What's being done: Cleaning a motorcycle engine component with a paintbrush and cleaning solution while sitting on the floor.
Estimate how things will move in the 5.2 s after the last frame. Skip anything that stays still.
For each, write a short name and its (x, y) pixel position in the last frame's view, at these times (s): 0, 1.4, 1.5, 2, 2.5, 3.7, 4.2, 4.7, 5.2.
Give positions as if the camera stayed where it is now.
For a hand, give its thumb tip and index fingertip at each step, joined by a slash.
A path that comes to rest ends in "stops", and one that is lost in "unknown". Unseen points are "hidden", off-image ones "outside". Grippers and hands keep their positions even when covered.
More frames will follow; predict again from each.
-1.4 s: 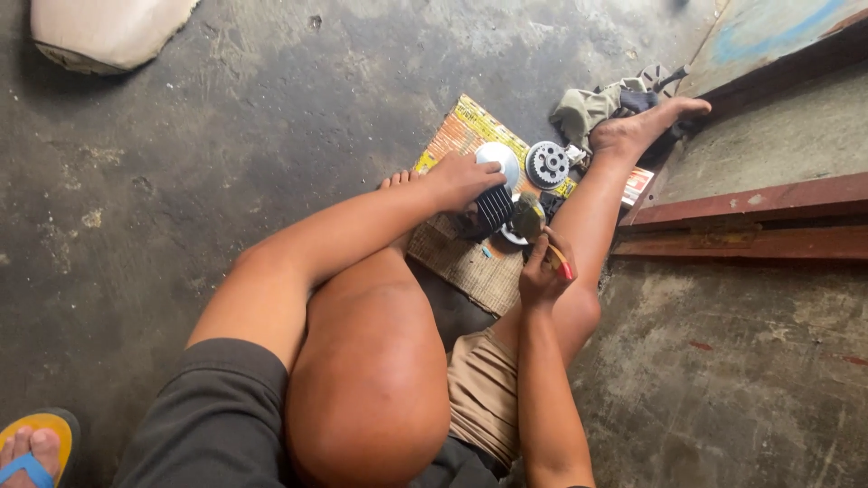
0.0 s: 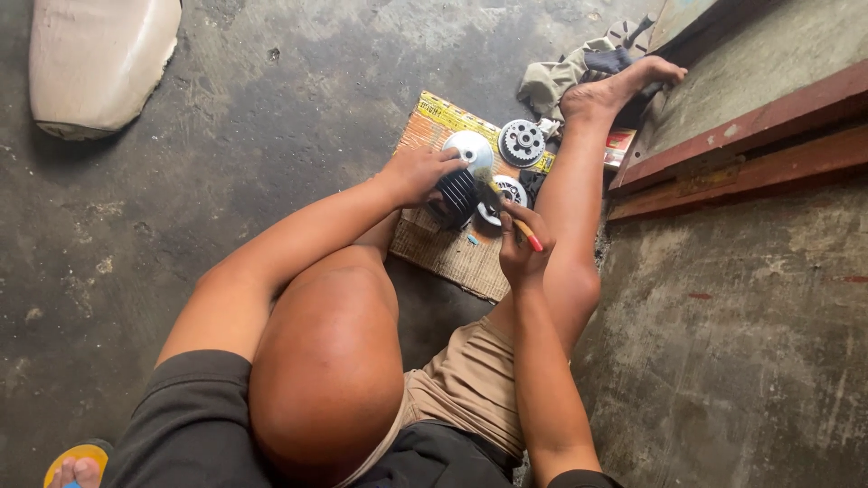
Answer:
paintbrush with red-tipped wooden handle: (507, 205) (520, 210) (505, 211) (508, 217) (506, 228) (523, 214) (516, 221) (515, 224) (519, 213)
right hand: (506, 212)/(505, 207) (516, 219)/(520, 207) (502, 218)/(503, 206) (503, 223)/(507, 210) (503, 224)/(500, 221) (526, 208)/(519, 201) (529, 213)/(523, 210) (526, 215)/(520, 216) (680, 102)/(666, 94)

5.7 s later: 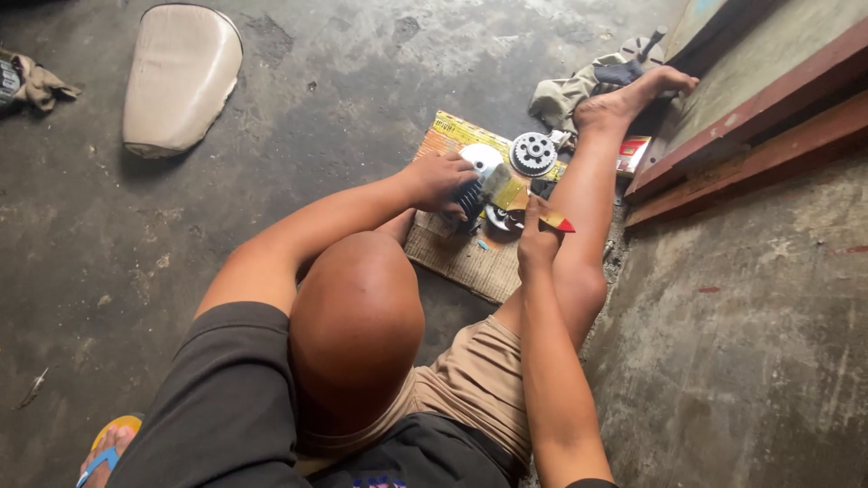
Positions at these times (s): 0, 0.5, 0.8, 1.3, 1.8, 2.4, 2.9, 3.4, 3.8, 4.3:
black finned engine cylinder block: (462, 198) (464, 204) (464, 201) (464, 199) (464, 200) (462, 207) (464, 216) stops
left hand: (459, 218)/(473, 177) (448, 206)/(472, 178) (449, 207)/(473, 175) (445, 201)/(472, 173) (450, 205)/(475, 175) (452, 228)/(467, 183) (455, 233)/(469, 191) (465, 224)/(482, 190) (504, 181)/(512, 161) (490, 170)/(489, 156)
right hand: (665, 67)/(667, 67) (634, 47)/(637, 47) (554, 173)/(557, 167) (535, 206)/(535, 204) (541, 208)/(537, 199) (539, 210)/(536, 204) (548, 207)/(542, 201) (537, 212)/(536, 203) (531, 211)/(531, 204) (523, 207)/(522, 198)

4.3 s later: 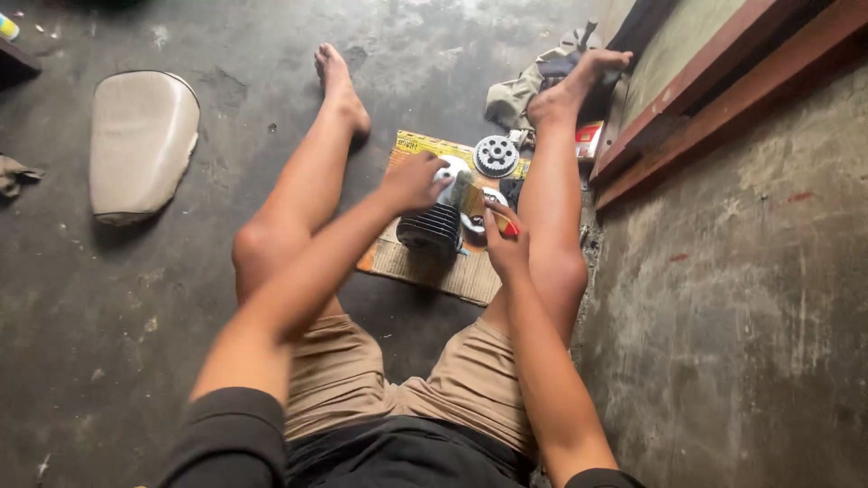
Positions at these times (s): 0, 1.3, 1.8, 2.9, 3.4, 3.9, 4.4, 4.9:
paintbrush with red-tipped wooden handle: (486, 207) (490, 207) (492, 217) (483, 223) stops
left hand: (449, 180)/(447, 167) (436, 194)/(434, 201) (434, 197)/(431, 209) (438, 199)/(433, 209) (438, 202)/(431, 210) (434, 203)/(430, 205) (434, 201)/(430, 195) (432, 197)/(425, 192)
right hand: (486, 214)/(484, 205) (495, 209)/(498, 206) (502, 215)/(496, 211) (488, 223)/(484, 222) (497, 228)/(489, 228) (497, 227)/(492, 231) (498, 219)/(491, 216) (495, 223)/(490, 221)

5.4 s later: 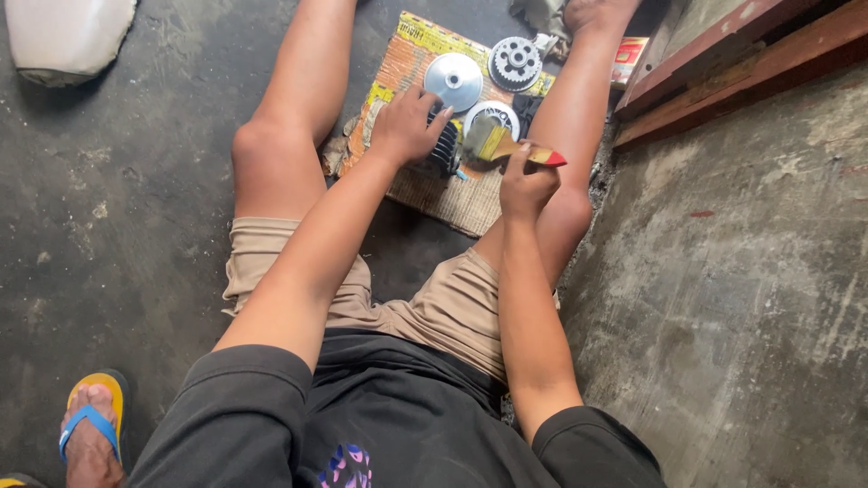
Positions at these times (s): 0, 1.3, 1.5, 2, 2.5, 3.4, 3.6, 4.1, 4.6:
right hand: (525, 149)/(521, 146) (516, 144)/(506, 140) (519, 143)/(511, 142) (518, 143)/(514, 142) (521, 143)/(515, 143) (520, 142)/(517, 142) (510, 143)/(505, 140) stops

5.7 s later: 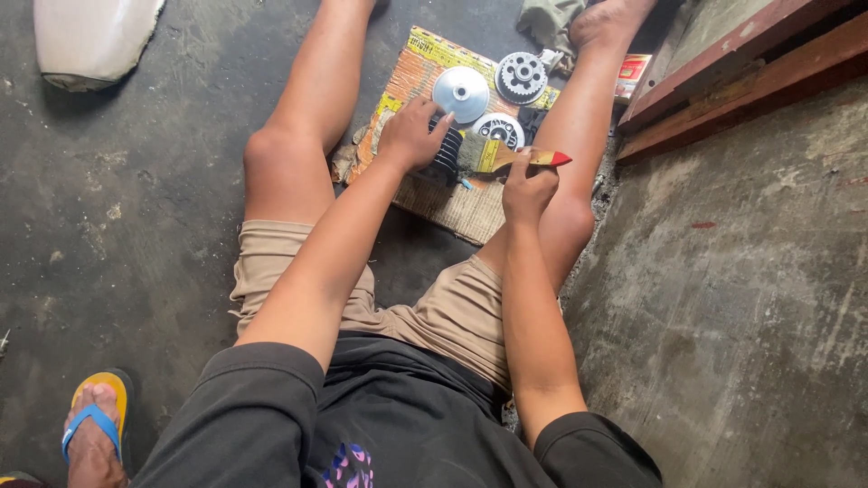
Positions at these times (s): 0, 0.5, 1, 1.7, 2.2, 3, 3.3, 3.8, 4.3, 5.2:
paintbrush with red-tipped wooden handle: (511, 156) (513, 153) (512, 153) (507, 157) (507, 156) (505, 155) (498, 156) (495, 157) (490, 159) (505, 143)
right hand: (526, 153)/(518, 153) (526, 150)/(518, 149) (525, 151)/(516, 150) (524, 149)/(514, 152) (521, 154)/(517, 149) (518, 151)/(515, 150) (511, 154)/(508, 153) (507, 152)/(507, 151) (502, 156)/(500, 155) (516, 148)/(515, 143)

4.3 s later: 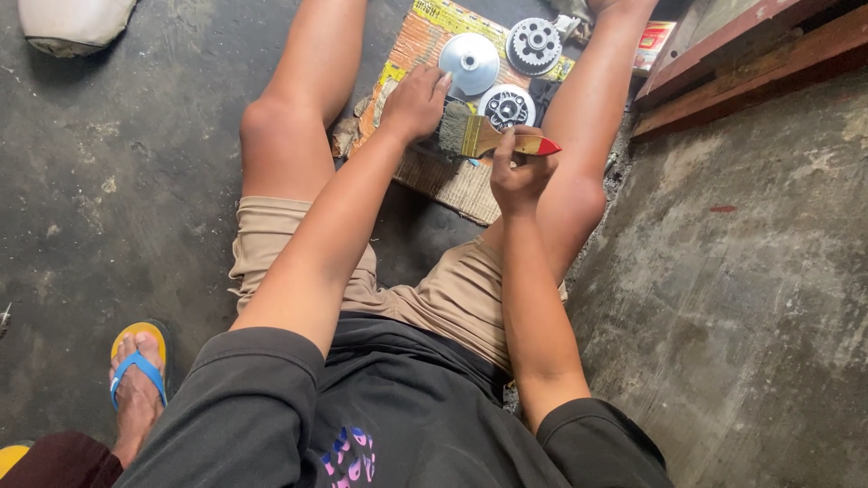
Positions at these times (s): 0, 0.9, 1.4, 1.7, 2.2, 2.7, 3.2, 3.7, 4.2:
paintbrush with red-tipped wooden handle: (496, 140) (513, 123) (518, 125) (510, 124) (516, 123) (521, 117) (522, 124) (512, 129) (510, 128)
left hand: (444, 79)/(441, 77) (447, 85)/(441, 81) (450, 89)/(442, 86) (450, 90)/(442, 88) (449, 89)/(440, 88) (444, 87)/(436, 80) (448, 97)/(436, 81) (450, 91)/(439, 87) (453, 91)/(440, 87)
right hand: (510, 136)/(507, 135) (524, 127)/(523, 122) (528, 125)/(526, 122) (514, 121)/(514, 119) (526, 122)/(521, 121) (537, 122)/(532, 114) (537, 124)/(531, 117) (532, 126)/(520, 125) (528, 124)/(520, 128)

